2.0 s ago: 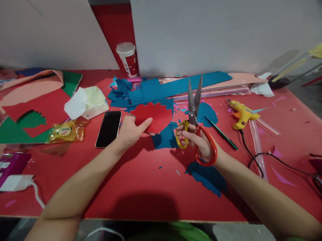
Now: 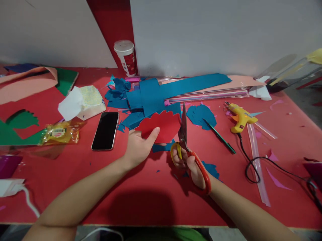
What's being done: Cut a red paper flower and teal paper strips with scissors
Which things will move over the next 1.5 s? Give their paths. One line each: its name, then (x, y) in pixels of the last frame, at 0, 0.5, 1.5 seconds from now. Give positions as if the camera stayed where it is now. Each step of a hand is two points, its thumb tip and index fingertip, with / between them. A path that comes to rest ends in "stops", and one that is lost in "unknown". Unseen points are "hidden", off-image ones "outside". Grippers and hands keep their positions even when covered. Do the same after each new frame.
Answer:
left hand: (159, 129)/(150, 145) (161, 130)/(153, 145) (162, 135)/(158, 147)

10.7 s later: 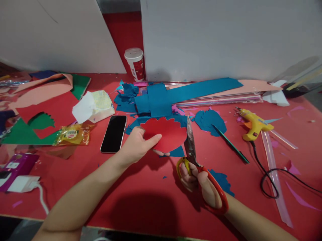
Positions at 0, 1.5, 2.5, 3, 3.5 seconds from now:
red paper flower with teal paper backing: hidden (159, 133) (163, 137) (167, 139) (170, 142)
scissors with red and yellow handles: (192, 157) (184, 156) (188, 156) (191, 155) (192, 156)
right hand: (203, 173)/(189, 180) (201, 174)/(173, 172) (212, 174)/(174, 172) (215, 170)/(178, 170) (208, 167)/(183, 175)

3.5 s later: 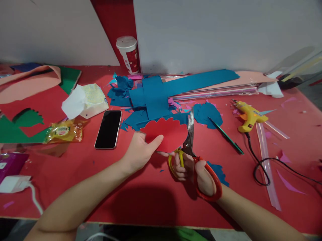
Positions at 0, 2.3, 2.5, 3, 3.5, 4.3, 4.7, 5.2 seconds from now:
red paper flower with teal paper backing: (166, 135) hidden (156, 129) (162, 149) (167, 153) (171, 147) (172, 161) (157, 137)
scissors with red and yellow handles: (188, 149) (186, 149) (186, 149) (191, 144) (193, 146) (201, 147) (203, 143) (201, 143)
right hand: (204, 158)/(179, 167) (194, 160)/(180, 170) (191, 159)/(184, 172) (180, 154)/(183, 164) (173, 160)/(181, 160) (178, 155)/(182, 160) (180, 152)/(183, 154) (188, 154)/(186, 149)

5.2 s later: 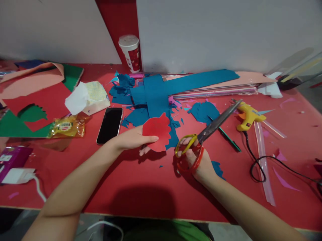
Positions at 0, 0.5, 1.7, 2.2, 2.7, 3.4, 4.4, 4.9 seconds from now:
red paper flower with teal paper backing: (157, 133) (150, 102) (163, 112) (163, 113) (164, 114) stops
scissors with red and yellow handles: (200, 139) (188, 142) hidden (185, 148) (185, 148) stops
left hand: (161, 139)/(149, 151) (157, 111)/(150, 126) (169, 121)/(160, 144) (168, 122)/(162, 143) (169, 123)/(164, 142) (171, 124)/(169, 145) stops
right hand: (186, 149)/(185, 146) (183, 158)/(172, 146) unknown

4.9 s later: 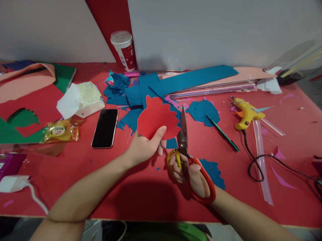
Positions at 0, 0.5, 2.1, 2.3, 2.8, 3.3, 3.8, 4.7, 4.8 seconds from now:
red paper flower with teal paper backing: (158, 119) (157, 117) (138, 108) (136, 107) (134, 105) stops
scissors with red and yellow handles: (184, 150) (182, 148) hidden (170, 159) stops
left hand: (166, 126)/(164, 148) (163, 125)/(160, 145) (142, 119)/(133, 133) (142, 119)/(133, 130) (141, 118)/(133, 123) (141, 119)/(132, 126) (140, 119)/(133, 120) (140, 120)/(132, 123) (140, 120)/(132, 124)
right hand: (196, 166)/(172, 165) (190, 161)/(171, 165) unknown

